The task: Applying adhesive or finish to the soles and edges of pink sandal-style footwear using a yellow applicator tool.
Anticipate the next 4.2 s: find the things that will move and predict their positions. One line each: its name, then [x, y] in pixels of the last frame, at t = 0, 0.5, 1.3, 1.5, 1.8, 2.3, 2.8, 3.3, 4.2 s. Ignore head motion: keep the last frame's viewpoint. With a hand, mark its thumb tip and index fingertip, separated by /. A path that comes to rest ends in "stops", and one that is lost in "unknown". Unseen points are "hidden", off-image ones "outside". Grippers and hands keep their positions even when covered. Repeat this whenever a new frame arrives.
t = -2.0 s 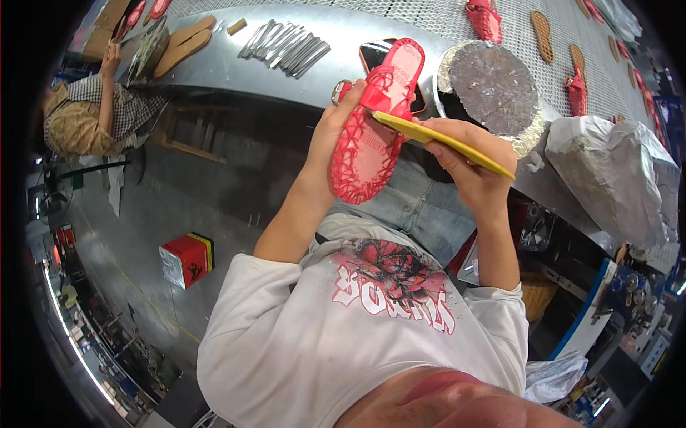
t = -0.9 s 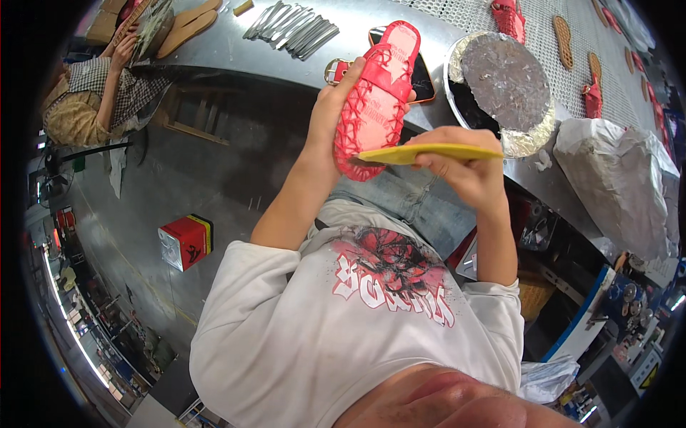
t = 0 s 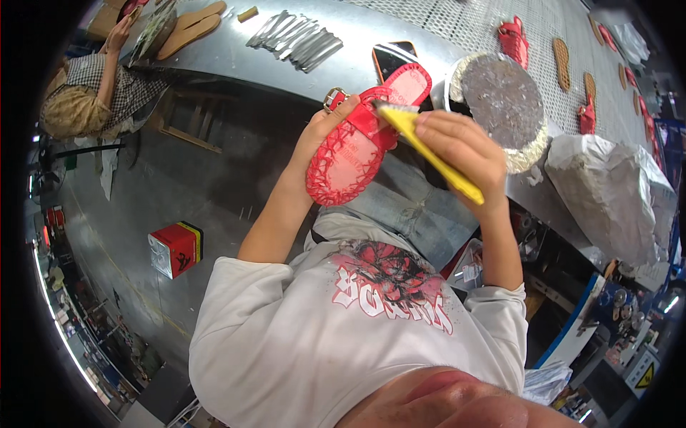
yellow glue brush: [429, 150] [335, 17] outside [369, 63] [367, 125] [417, 132] [442, 224] [456, 265] [458, 270]
pink woven sandal: [364, 135] [271, 132] [248, 132] [247, 101] [307, 100] [377, 131] [389, 108] outside [451, 7]
flat metal shank strip: hidden hidden [267, 13] [288, 50] [304, 51] [386, 89] [405, 80] outside outside
left hand: [345, 100]/[370, 112] [253, 138]/[291, 121] [236, 145]/[271, 124] [242, 120]/[278, 95] [289, 112]/[319, 91] [337, 122]/[355, 103] [333, 103]/[356, 92] outside outside
right hand: [424, 164]/[417, 138] [340, 19]/[330, 14] [335, 21]/[331, 14] [343, 72]/[344, 58] [369, 102]/[382, 97] [391, 133]/[391, 107] [415, 184]/[423, 174] [445, 252]/[451, 258] [450, 257]/[455, 267]

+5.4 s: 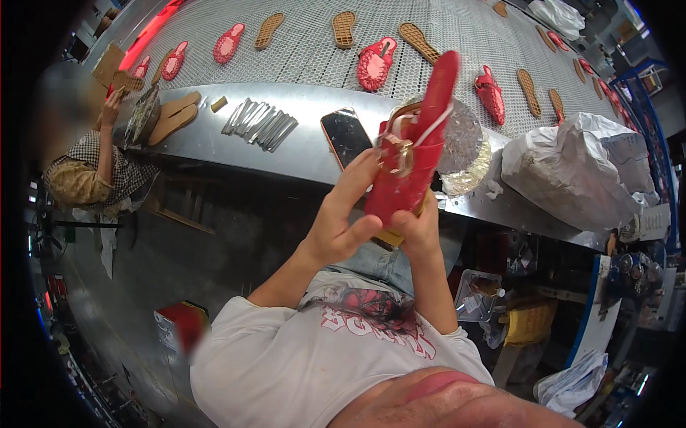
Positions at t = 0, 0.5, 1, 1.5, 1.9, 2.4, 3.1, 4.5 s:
yellow glue brush: [392, 235] [445, 243] [429, 173] [438, 164] [417, 181] [380, 228] [386, 200] [283, 116]
pink woven sandal: [413, 148] [320, 143] [299, 140] [299, 139] [333, 161] [337, 171] [345, 190] [274, 243]
left hand: [384, 220]/[387, 163] [284, 127]/[330, 115] [271, 120]/[314, 115] [267, 119]/[314, 116] [307, 131]/[348, 139] [316, 132]/[351, 143] [326, 155]/[353, 167] [251, 234]/[282, 226]
right hand: [386, 218]/[384, 169] [477, 205]/[436, 214] [426, 175]/[428, 165] [436, 159]/[435, 162] [416, 186]/[414, 171] [372, 231]/[365, 217] [378, 224]/[367, 205] [286, 114]/[282, 109]

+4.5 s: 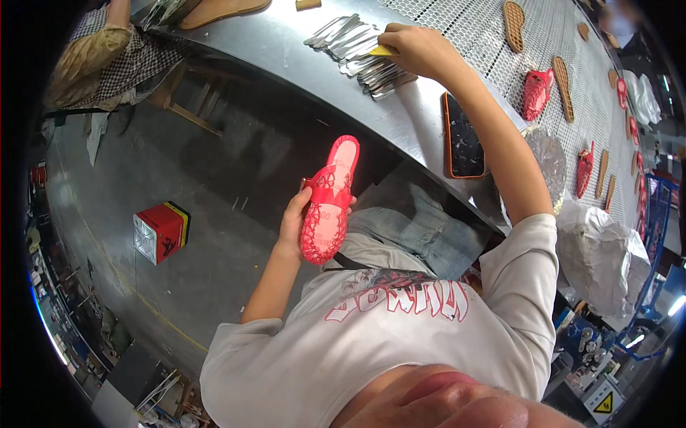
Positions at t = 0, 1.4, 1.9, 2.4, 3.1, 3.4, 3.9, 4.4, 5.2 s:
yellow glue brush: [384, 50] [383, 48] [434, 167] [466, 193] [475, 224] [476, 261] [451, 291] [450, 292] [498, 257]
pink woven sandal: [329, 201] [321, 194] [397, 166] [464, 205] [467, 211] [466, 195] [535, 71] stops
pink woven sandal: outside outside outside outside outside outside outside outside [521, 65]
flat metal shank strip: hidden [363, 55] [431, 167] [505, 204] [528, 225] [501, 181] [547, 59] stops
left hand: [306, 185]/[341, 181] [294, 171]/[337, 162] [340, 138]/[380, 125] [393, 152]/[423, 146] [399, 183]/[419, 168] [399, 159]/[412, 146] [485, 25]/[488, 30] outside [458, 98]/[445, 93]
right hand: [390, 51]/[386, 43] [383, 52]/[381, 47] [408, 172]/[415, 135] [442, 194]/[454, 158] [460, 216]/[479, 177] [468, 253]/[478, 238] [448, 296]/[452, 287] [446, 292]/[445, 290] [464, 257]/[490, 216]

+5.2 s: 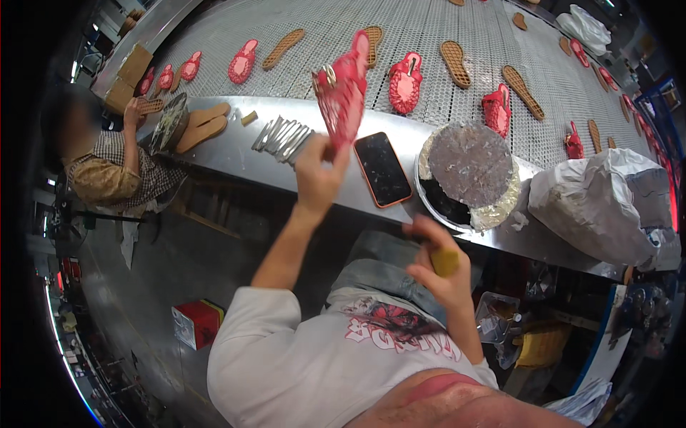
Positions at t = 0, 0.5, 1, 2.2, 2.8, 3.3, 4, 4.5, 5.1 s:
yellow glue brush: [445, 260] [426, 244] [399, 252] [458, 198] [403, 241] [421, 216] [418, 219] [382, 194] [314, 131]
pink woven sandal: [343, 94] [413, 200] [380, 220] [336, 174] [366, 210] [356, 211] [361, 220] [319, 215] [265, 229]
left hand: [350, 144]/[338, 146] [398, 267]/[382, 222] [377, 221]/[369, 172] [310, 150]/[346, 146] [354, 166]/[387, 173] [347, 166]/[375, 173] [351, 181]/[374, 188] [302, 186]/[327, 188] [255, 218]/[278, 217]
right hand: [406, 271]/[417, 225] [408, 246]/[410, 200] [374, 270]/[388, 212] [469, 187]/[459, 188] [399, 251]/[393, 235] [401, 238]/[398, 223] [419, 218]/[416, 201] [371, 197]/[365, 180] [318, 127]/[315, 126]

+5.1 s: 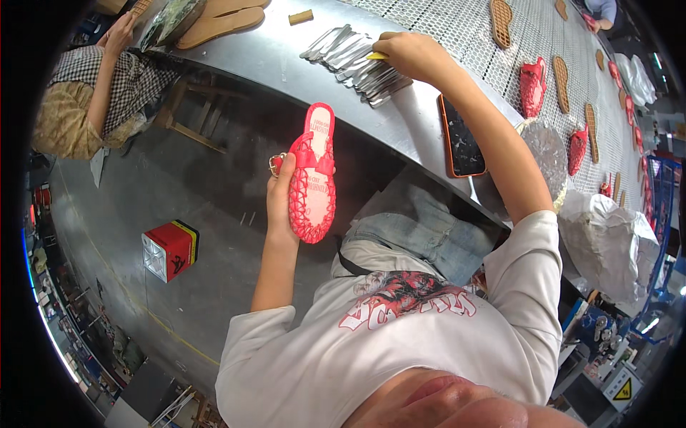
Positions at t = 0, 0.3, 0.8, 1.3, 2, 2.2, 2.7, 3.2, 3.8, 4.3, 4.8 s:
yellow glue brush: [378, 56] [392, 52] [465, 157] [479, 205] [475, 241] [469, 273] [468, 286] [476, 289] [510, 220] [484, 260] [523, 255]
pink woven sandal: [313, 174] [315, 165] [421, 158] [511, 232] [472, 198] [519, 148] [503, 31] [494, 35] stops
pink woven sandal: outside outside outside outside outside outside outside outside [503, 144] [508, 190] [490, 167]
flat metal shank strip: hidden [371, 57] [449, 143] [534, 212] [496, 172] [516, 100] [495, 14] [491, 13] [491, 13] [491, 13] hidden
left hand: [289, 151]/[317, 152] [286, 142]/[319, 141] [351, 131]/[394, 112] [422, 155]/[448, 139] [394, 146]/[408, 138] [410, 62]/[423, 65] outside outside [485, 184]/[497, 174] [493, 259]/[518, 215] [446, 116]/[471, 106]
right hand: [387, 53]/[380, 51] [395, 54]/[394, 49] [432, 155]/[436, 128] [468, 200]/[479, 170] [463, 227]/[474, 222] [457, 263]/[471, 260] [459, 279]/[462, 284] [468, 278]/[474, 288] [483, 222]/[518, 170] [496, 256]/[499, 185] [555, 237]/[523, 222]

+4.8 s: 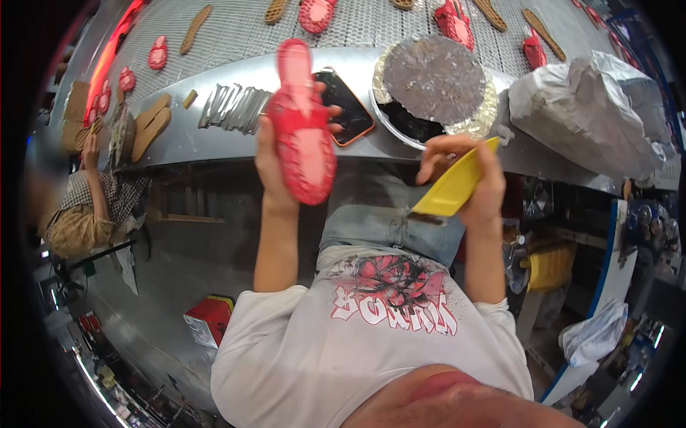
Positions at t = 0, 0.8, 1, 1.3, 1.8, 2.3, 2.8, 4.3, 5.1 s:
yellow glue brush: [454, 182] [439, 118] [436, 112] [387, 153] [372, 164] [361, 184] [379, 134] [257, 87] [308, 146]
pink woven sandal: [301, 123] [275, 117] [277, 128] [325, 145] [305, 145] [293, 134] [309, 145] [231, 189] [276, 147]
left hand: [256, 113]/[306, 83] [235, 110]/[283, 87] [243, 115]/[290, 100] [297, 110]/[332, 116] [278, 112]/[314, 113] [265, 104]/[304, 99] [278, 111]/[311, 108] [212, 202]/[235, 173] [259, 165]/[264, 140]
right hand: [483, 140]/[432, 147] [436, 109]/[436, 117] [447, 100]/[434, 102] [383, 160]/[375, 140] [369, 176]/[358, 162] [353, 197]/[343, 183] [365, 152]/[358, 141] [262, 88]/[257, 83] [290, 158]/[279, 138]

